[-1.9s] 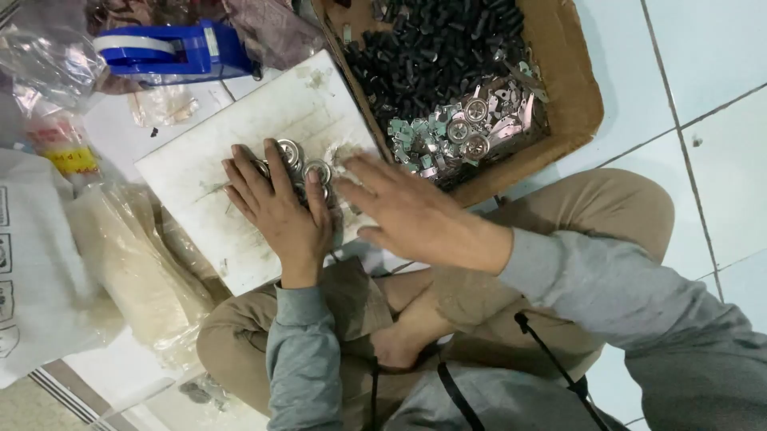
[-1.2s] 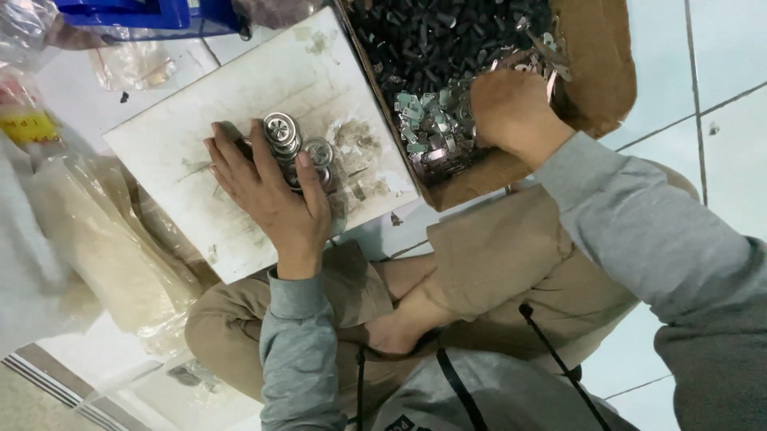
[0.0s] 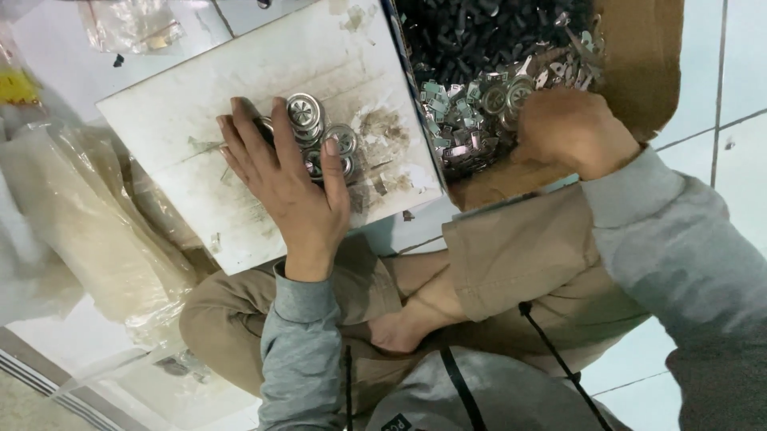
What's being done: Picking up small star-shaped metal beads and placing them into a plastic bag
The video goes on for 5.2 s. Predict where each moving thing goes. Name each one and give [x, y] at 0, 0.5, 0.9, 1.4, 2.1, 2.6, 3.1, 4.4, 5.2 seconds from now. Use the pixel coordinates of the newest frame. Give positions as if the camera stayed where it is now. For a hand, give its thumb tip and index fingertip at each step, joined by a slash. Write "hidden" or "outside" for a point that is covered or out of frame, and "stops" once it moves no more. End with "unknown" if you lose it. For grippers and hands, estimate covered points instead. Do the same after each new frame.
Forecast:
small clear plastic bag: hidden hidden hidden hidden hidden hidden hidden outside [347, 286]
small clear plastic bag: hidden hidden hidden hidden hidden hidden hidden outside [105, 300]
left hand: [327, 140]/[278, 99] [330, 142]/[278, 98] [324, 146]/[266, 105] [173, 177]/[104, 159] [289, 209]/[234, 187] [303, 228]/[250, 210] [143, 321]/[125, 319] outside [25, 357]/[34, 347]
right hand: [513, 161]/[546, 156] [556, 124]/[561, 132] [536, 114]/[522, 124] [518, 47]/[508, 27] [339, 237]/[333, 164] [337, 246]/[354, 170] [337, 234]/[349, 168] [384, 408]/[367, 399] [369, 280]/[372, 276]

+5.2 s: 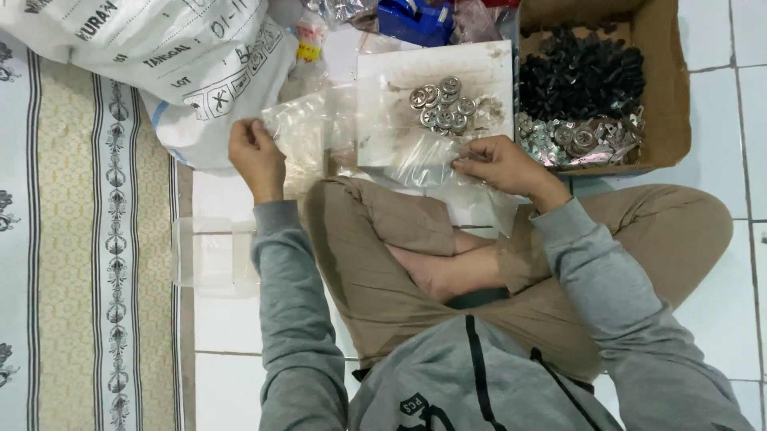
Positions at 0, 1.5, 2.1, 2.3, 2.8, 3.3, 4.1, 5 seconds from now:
small clear plastic bag: [437, 168] [440, 175] [439, 165] [437, 174] [436, 197] [452, 166] [443, 173] [412, 140]
left hand: [255, 122]/[259, 123] [431, 172]/[424, 178] [415, 190]/[419, 183] [429, 207]/[429, 195] [417, 187]/[423, 183] [434, 190]/[435, 190] [452, 194]/[426, 164] [394, 153]/[399, 149]
right hand: [455, 164]/[456, 170] [456, 168]/[448, 150] [462, 174]/[456, 170] [457, 194]/[450, 187] [448, 180]/[439, 176] [479, 175]/[476, 161] [449, 199]/[447, 155] [437, 177]/[443, 150]

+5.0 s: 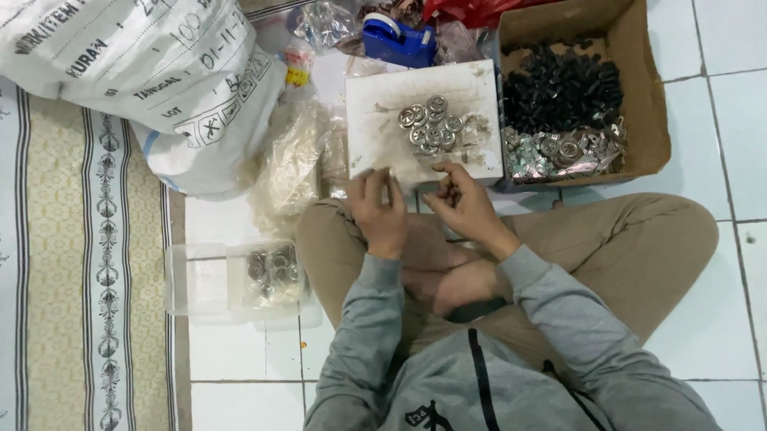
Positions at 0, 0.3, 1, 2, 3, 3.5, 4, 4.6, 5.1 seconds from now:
small clear plastic bag: [401, 162] [367, 126] [362, 119] [371, 109] [382, 116] [360, 115] [350, 113] stops
left hand: [385, 175]/[390, 171] [379, 147]/[380, 145] [378, 138]/[378, 139] [389, 140]/[394, 131] [394, 152]/[402, 130] [356, 129]/[344, 122] [371, 144]/[358, 123] [374, 133]/[372, 123] [372, 130]/[372, 122]
right hand: [428, 196]/[432, 169] [431, 169]/[437, 150] [422, 147]/[423, 138] [406, 136]/[419, 114] [420, 121]/[425, 118] [390, 120]/[391, 121] [409, 139]/[405, 113] [418, 131]/[408, 115] [425, 119]/[417, 113]

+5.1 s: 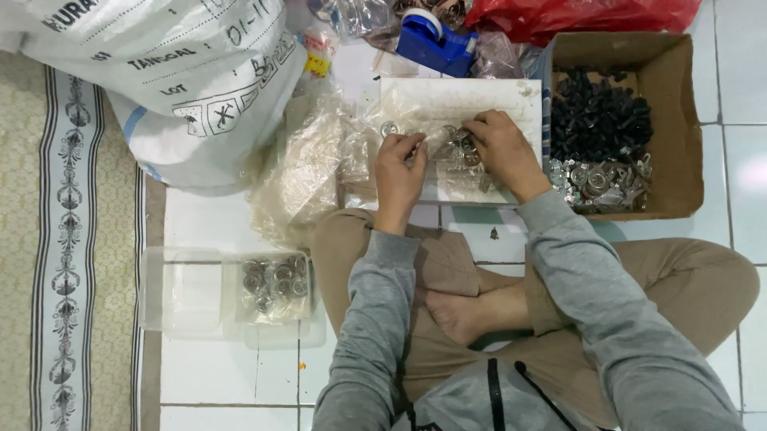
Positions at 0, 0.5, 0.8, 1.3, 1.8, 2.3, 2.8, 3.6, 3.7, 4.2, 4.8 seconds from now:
small clear plastic bag: [405, 127] [408, 126] [414, 128] [409, 124] [416, 122] stops
left hand: [424, 145]/[424, 136] [431, 141]/[433, 133] [439, 151]/[443, 144] [437, 149]/[441, 142] [433, 157]/[426, 143] [424, 149]/[420, 138] [426, 151]/[424, 138] [432, 155]/[430, 136] [431, 156]/[428, 135] [441, 150]/[445, 140] [432, 158]/[425, 136]
right hand: [472, 137]/[464, 129] [452, 158]/[454, 151] [451, 141]/[451, 141] [442, 154]/[438, 136] [453, 144]/[452, 133] [488, 165]/[493, 142] [500, 135]/[495, 127] [469, 143]/[476, 129] [472, 142]/[479, 130] [447, 149]/[459, 131] [448, 137]/[449, 136]

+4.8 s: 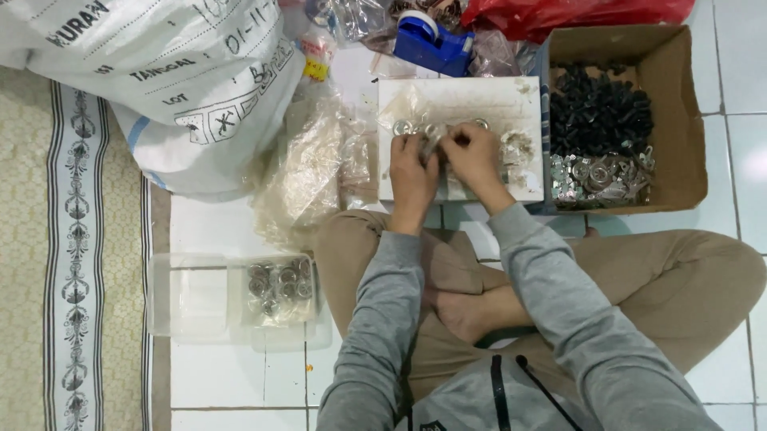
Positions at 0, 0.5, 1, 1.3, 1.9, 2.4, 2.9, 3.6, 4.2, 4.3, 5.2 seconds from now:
bunch of round silver metal beads: [466, 146] [469, 143] [456, 138] [450, 136] [430, 131] [445, 135] [441, 137] [454, 144] [448, 148] [455, 151] [425, 138]
left hand: [432, 157]/[425, 136] [429, 156]/[423, 141] [430, 150]/[422, 137] [436, 152]/[425, 132] [435, 144]/[439, 135] [415, 143]/[414, 132] [421, 141]/[422, 133] [425, 142]/[425, 134] [423, 145]/[418, 130] [439, 146]/[435, 124] [457, 174]/[454, 154]
right hand: [448, 136]/[449, 135] [462, 167]/[465, 126] [471, 158]/[463, 133] [482, 137]/[477, 124] [442, 139]/[453, 126] [454, 144]/[451, 120] [453, 152]/[456, 131] [460, 159]/[482, 139] [476, 157]/[484, 139] [476, 168]/[484, 143] [471, 172]/[469, 145]

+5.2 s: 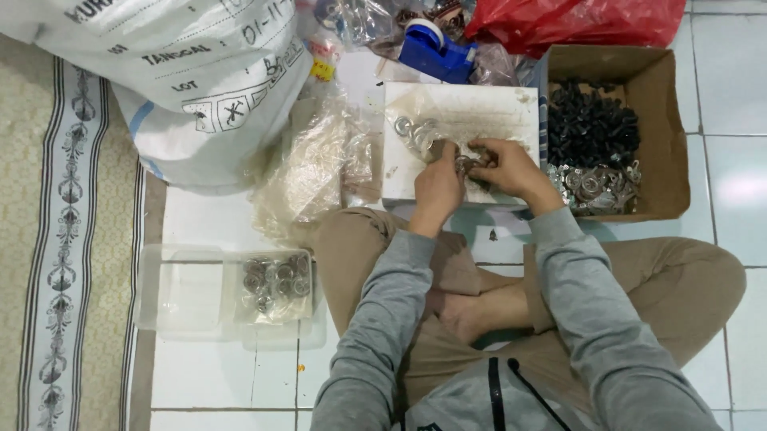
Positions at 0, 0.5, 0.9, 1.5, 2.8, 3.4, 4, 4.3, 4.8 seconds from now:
small clear plastic bag: [419, 133] [418, 132] [417, 133] [420, 137] [461, 149] [448, 151] [453, 161] [456, 159] [470, 149]
bunch of round silver metal beads: [429, 139] [421, 134] [421, 137] [418, 136] [444, 129] [440, 137] [442, 145] [442, 137] [462, 122]
left hand: [459, 175]/[456, 156] [456, 177]/[456, 162] [426, 165]/[417, 155] [433, 162]/[428, 154] [435, 142]/[439, 115] [450, 188]/[449, 185] [470, 199]/[451, 178] [440, 146]/[433, 140] [472, 152]/[478, 125]
right hand: [470, 175]/[469, 149] [463, 176]/[471, 163] [437, 156]/[451, 144] [443, 150]/[447, 134] [487, 192]/[486, 176] [472, 187]/[473, 185] [480, 190]/[479, 183] stops

